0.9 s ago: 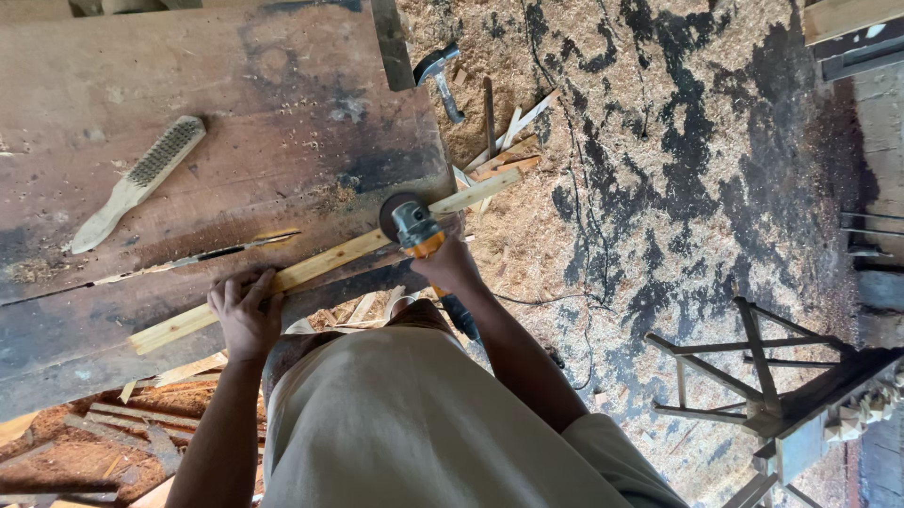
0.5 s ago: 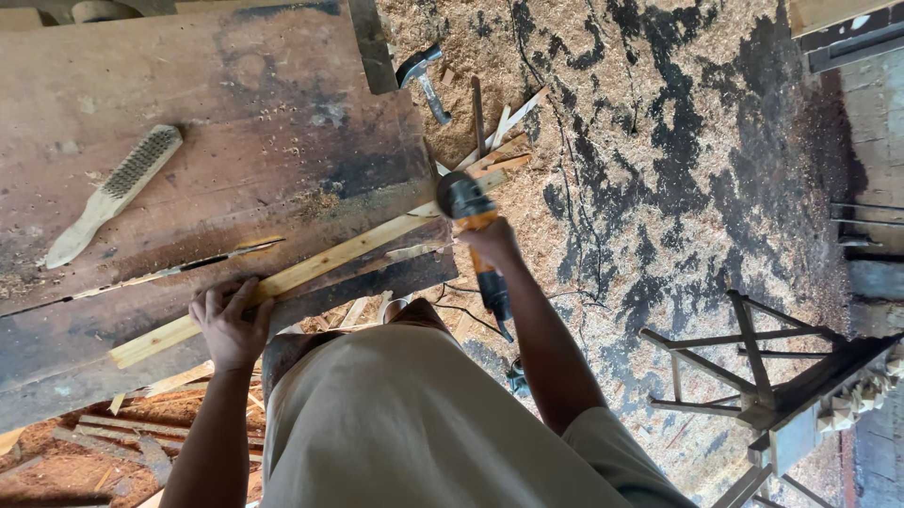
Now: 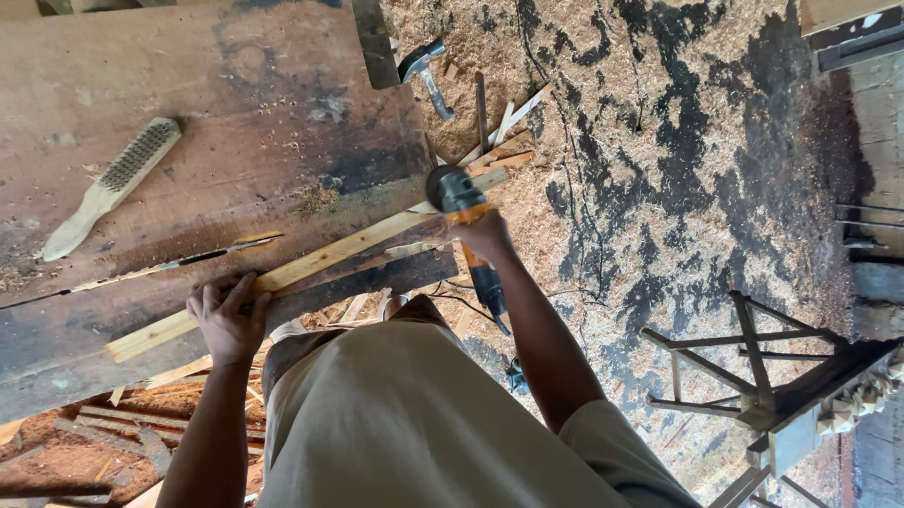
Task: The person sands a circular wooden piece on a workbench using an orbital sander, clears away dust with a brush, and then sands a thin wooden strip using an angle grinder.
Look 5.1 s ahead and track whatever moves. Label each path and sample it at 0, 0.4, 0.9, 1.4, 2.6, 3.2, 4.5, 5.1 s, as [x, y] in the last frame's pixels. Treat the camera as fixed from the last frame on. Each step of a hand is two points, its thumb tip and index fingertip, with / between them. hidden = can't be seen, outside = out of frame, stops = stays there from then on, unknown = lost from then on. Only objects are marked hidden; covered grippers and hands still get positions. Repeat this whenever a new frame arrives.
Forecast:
orange and black angle grinder: [469, 220] [434, 245] [515, 216] [532, 217] [452, 239] [460, 241] [402, 247] [465, 228]
right hand: [452, 234]/[467, 225] [424, 269]/[437, 252] [499, 231]/[508, 222] [513, 226]/[520, 220] [438, 256]/[451, 247] [446, 260]/[459, 248] [394, 271]/[412, 257] [451, 246]/[465, 236]

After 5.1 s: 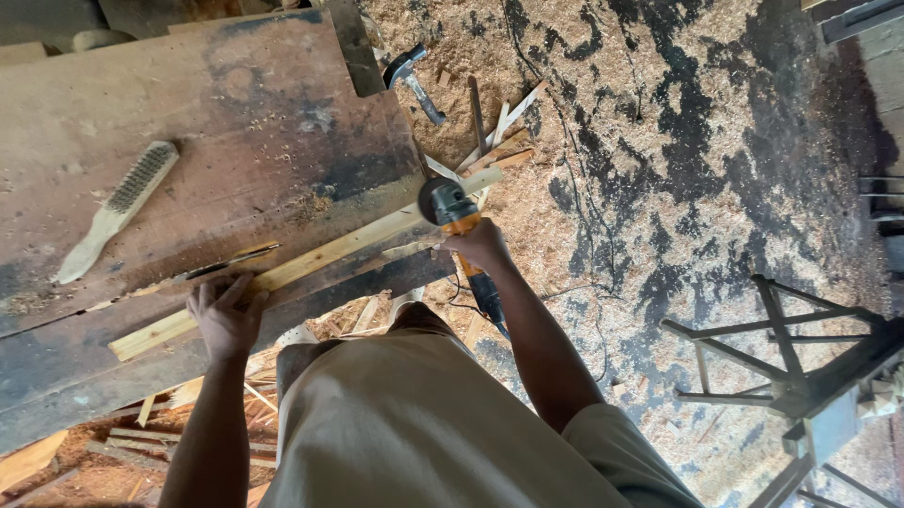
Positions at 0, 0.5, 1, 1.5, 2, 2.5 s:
orange and black angle grinder: [460, 227] [402, 251] [508, 207] [514, 217] [396, 261] [522, 214]
right hand: [448, 246]/[462, 235] [396, 273]/[408, 259] [493, 225]/[504, 213] [496, 230]/[505, 223] [389, 282]/[399, 269] [506, 225]/[519, 217]

